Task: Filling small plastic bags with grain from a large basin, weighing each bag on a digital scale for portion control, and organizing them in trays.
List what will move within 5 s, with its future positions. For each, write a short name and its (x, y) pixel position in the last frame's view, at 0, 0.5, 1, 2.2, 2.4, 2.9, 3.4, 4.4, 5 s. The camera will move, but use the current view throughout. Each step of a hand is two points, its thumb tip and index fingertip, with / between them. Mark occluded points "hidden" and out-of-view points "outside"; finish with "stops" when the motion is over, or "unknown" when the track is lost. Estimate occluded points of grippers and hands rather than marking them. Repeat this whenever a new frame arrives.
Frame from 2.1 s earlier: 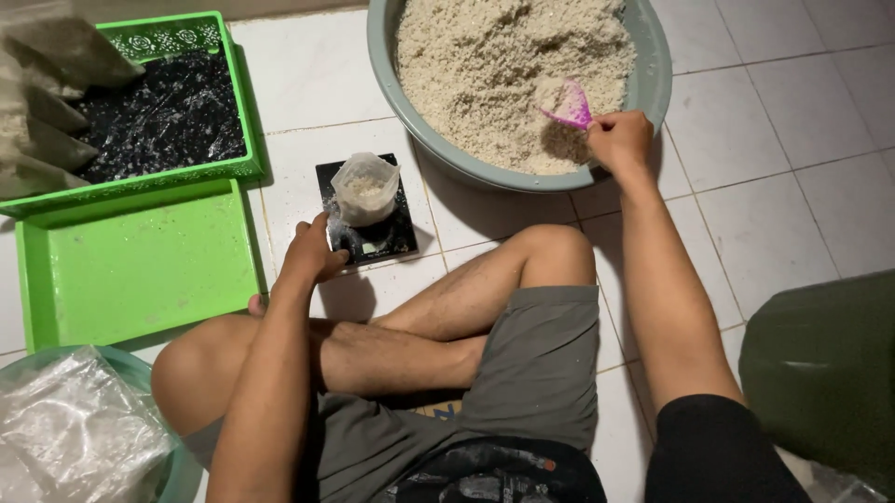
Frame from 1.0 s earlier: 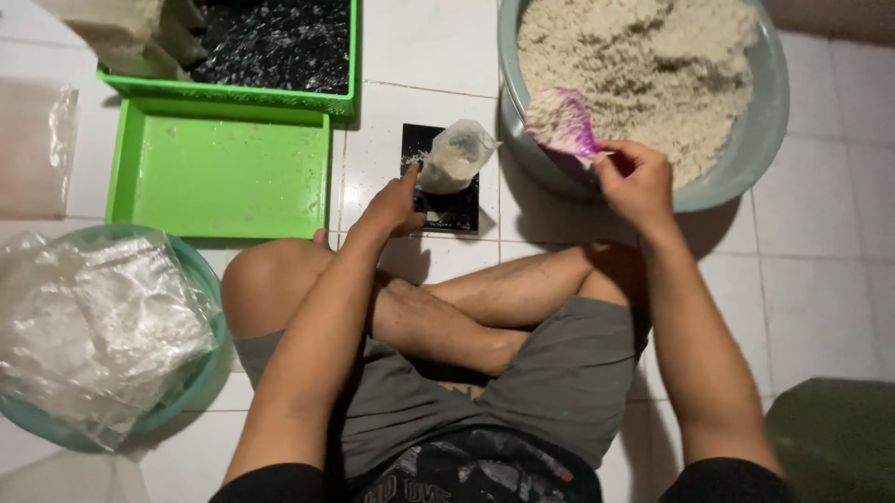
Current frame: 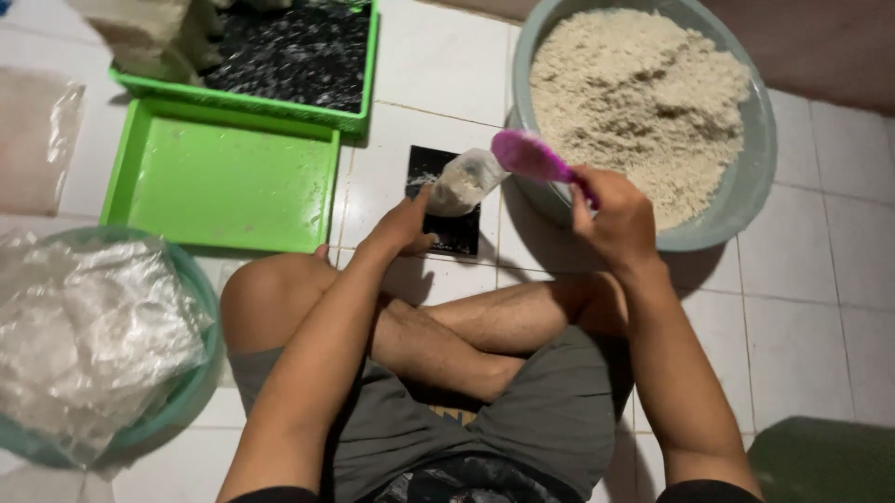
purple plastic scoop: (547, 165) (678, 152) (659, 169) (651, 170) (616, 168) (514, 174) (665, 190) (657, 190) (627, 179)
left hand: (435, 241)/(424, 187) (426, 263)/(408, 234) (423, 260)/(402, 234) (425, 260)/(411, 246) (431, 256)/(408, 214) (440, 247)/(429, 186) (423, 265)/(417, 220) (413, 261)/(405, 214) (420, 257)/(414, 211)
right hand: (573, 184)/(571, 175) (688, 171)/(690, 166) (673, 183)/(670, 180) (667, 184)/(665, 178) (630, 186)/(629, 176) (543, 187)/(535, 181) (682, 203)/(682, 197) (671, 201)/(669, 195) (641, 198)/(641, 187)

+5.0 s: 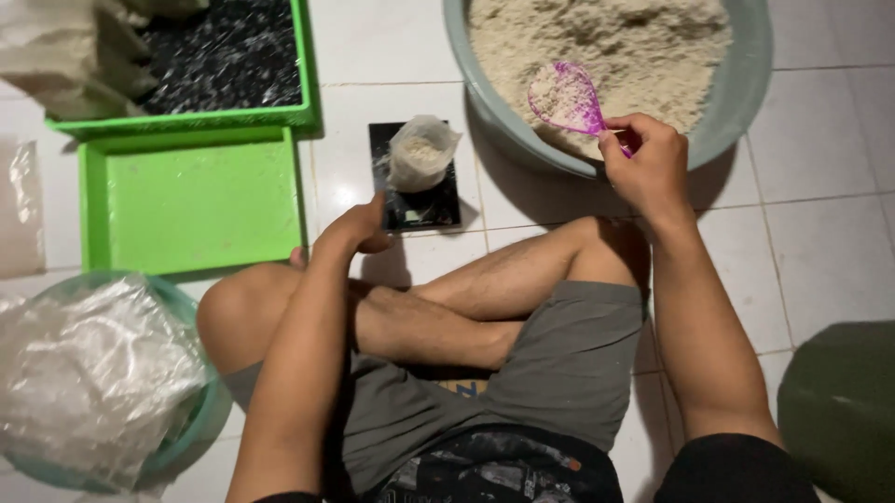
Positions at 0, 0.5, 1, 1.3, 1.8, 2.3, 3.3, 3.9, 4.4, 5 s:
purple plastic scoop: (589, 119) (491, 136) (461, 139) (547, 88) (591, 115) (626, 109) (604, 109) (467, 127) (580, 87) (630, 109)
left hand: (388, 245)/(377, 197) (395, 240)/(377, 186) (397, 241)/(380, 181) (380, 246)/(371, 183) (377, 242)/(366, 190) (387, 243)/(364, 191) (391, 238)/(376, 182) (400, 228)/(383, 173) (383, 238)/(378, 189) (381, 240)/(381, 203)
right hand: (608, 138)/(606, 125) (515, 150)/(510, 139) (493, 151)/(482, 146) (573, 115)/(570, 93) (610, 129)/(603, 121) (643, 127)/(642, 117) (623, 128)/(622, 116) (499, 145)/(494, 136) (603, 112)/(602, 98) (647, 126)/(650, 117)

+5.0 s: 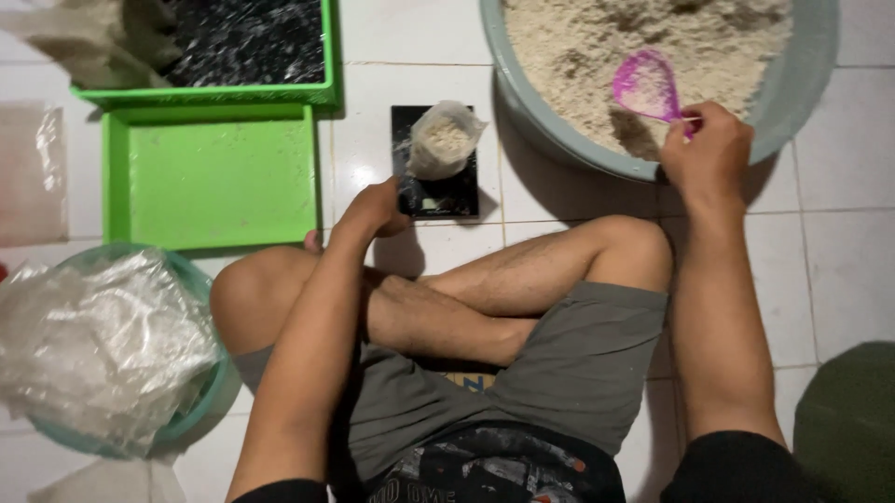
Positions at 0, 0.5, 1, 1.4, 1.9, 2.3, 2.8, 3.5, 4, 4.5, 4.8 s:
purple plastic scoop: (666, 108) (661, 91) (653, 101) (664, 100) (589, 108) (498, 115) (638, 91) (644, 119) (646, 116) (649, 111) (555, 110)
left hand: (396, 230)/(398, 192) (408, 225)/(398, 182) (405, 224)/(397, 182) (410, 227)/(401, 181) (424, 218)/(401, 153) (421, 212)/(404, 149) (404, 218)/(384, 147) (402, 218)/(384, 145) (402, 219)/(382, 147) (411, 215)/(389, 152) (412, 214)/(394, 152)
right hand: (682, 126)/(687, 116) (678, 110)/(679, 105) (672, 116)/(671, 113) (682, 115)/(685, 112) (608, 128)/(610, 118) (530, 129)/(528, 126) (655, 113)/(656, 104) (666, 127)/(669, 122) (670, 128)/(669, 127) (671, 128)/(672, 118) (578, 127)/(580, 115)

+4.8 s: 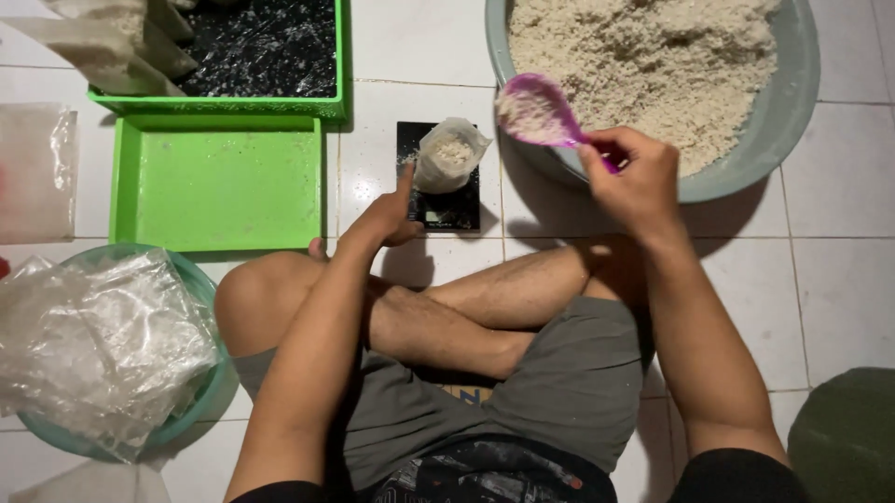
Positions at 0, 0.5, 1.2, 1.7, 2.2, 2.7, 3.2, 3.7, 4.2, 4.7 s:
purple plastic scoop: (564, 131) (527, 128) (685, 140) (637, 136) stops
small clear plastic bag of grain: (449, 155) (449, 155) (449, 155) (449, 155) (435, 136) (440, 134) (445, 145) (438, 138) stops
left hand: (420, 227)/(405, 167) (420, 226)/(404, 165) (417, 224)/(409, 187) (409, 170)/(407, 153) (405, 145)/(405, 139) (411, 143)/(411, 141) stops
right hand: (586, 150)/(588, 138) (558, 150)/(556, 143) (712, 157)/(715, 138) (654, 142)/(662, 121) (468, 165)/(468, 121) (474, 143)/(475, 117) (489, 144)/(494, 140) (469, 127)/(464, 132) (471, 130)/(476, 118) (468, 128)/(458, 121)

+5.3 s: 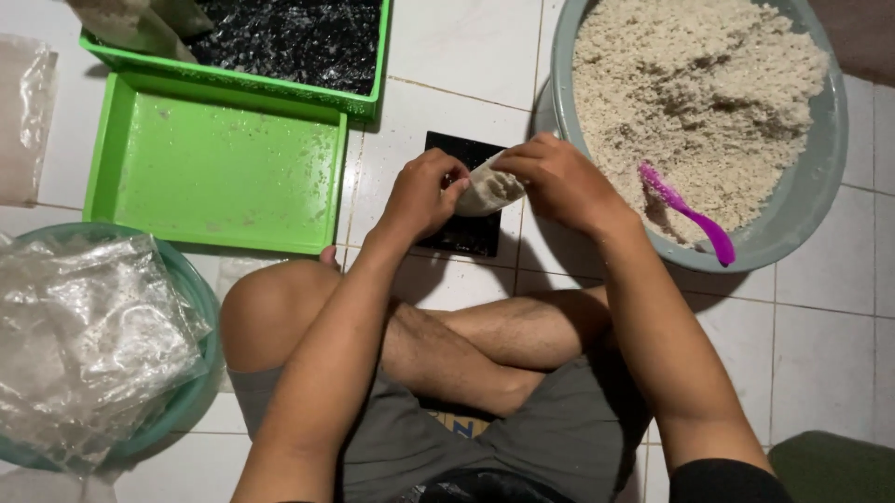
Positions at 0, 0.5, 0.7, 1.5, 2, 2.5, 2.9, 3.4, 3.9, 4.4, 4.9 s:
small clear plastic bag of grain: (488, 187) (490, 187) (488, 190) (487, 191) (482, 197) (483, 193) (482, 194) (485, 197) (488, 202) (487, 207) (494, 199)
left hand: (463, 185)/(462, 182) (457, 188)/(457, 183) (459, 188)/(460, 187) (450, 194)/(452, 192) (439, 200)/(443, 197) (442, 202)/(446, 200) (432, 209)/(440, 204) (451, 211)/(454, 193) (474, 204)/(476, 201) (475, 209)/(480, 205) (459, 184)/(464, 185)
right hand: (523, 175)/(501, 168) (521, 202)/(526, 189) (523, 196)/(523, 197) (513, 200)/(519, 198) (515, 205)/(521, 206) (514, 206)/(526, 186) (513, 205)/(524, 193) (523, 208)/(529, 193) (508, 206)/(524, 191) (495, 209)/(508, 204) (545, 196)/(553, 196)

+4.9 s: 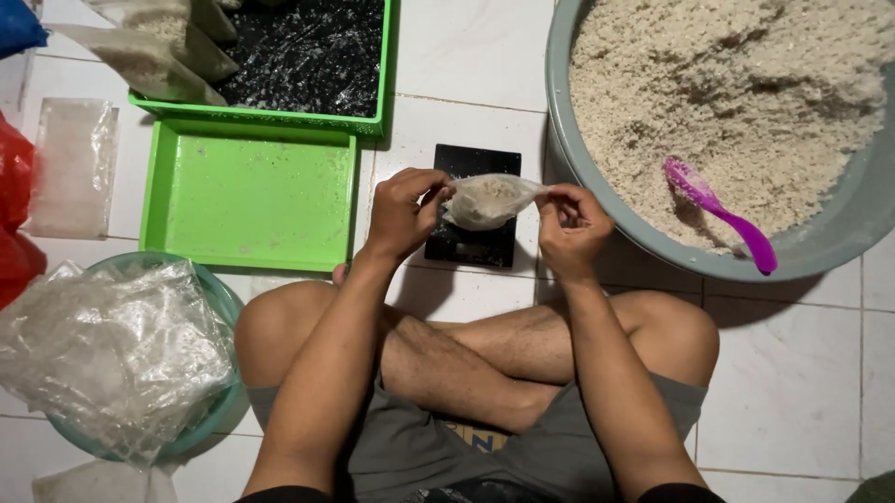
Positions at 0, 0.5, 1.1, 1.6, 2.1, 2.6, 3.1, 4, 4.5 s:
small clear plastic bag of grain: (488, 201) (481, 202) (483, 201) (482, 209) (482, 208) (476, 211) (471, 208) stops
left hand: (448, 189)/(451, 190) (446, 203)/(449, 200) (446, 199)/(448, 188) (474, 216)/(465, 158) (470, 209)/(462, 157) (466, 212)/(464, 161) (450, 205)/(458, 158) (460, 209)/(465, 177) (454, 212)/(463, 173)
right hand: (542, 194)/(549, 194) (520, 194)/(521, 197) (521, 210)/(530, 177) (489, 219)/(501, 189) (488, 212)/(501, 198) (494, 210)/(494, 197) (494, 206)/(496, 195) (487, 214)/(489, 200) (483, 213)/(485, 201)

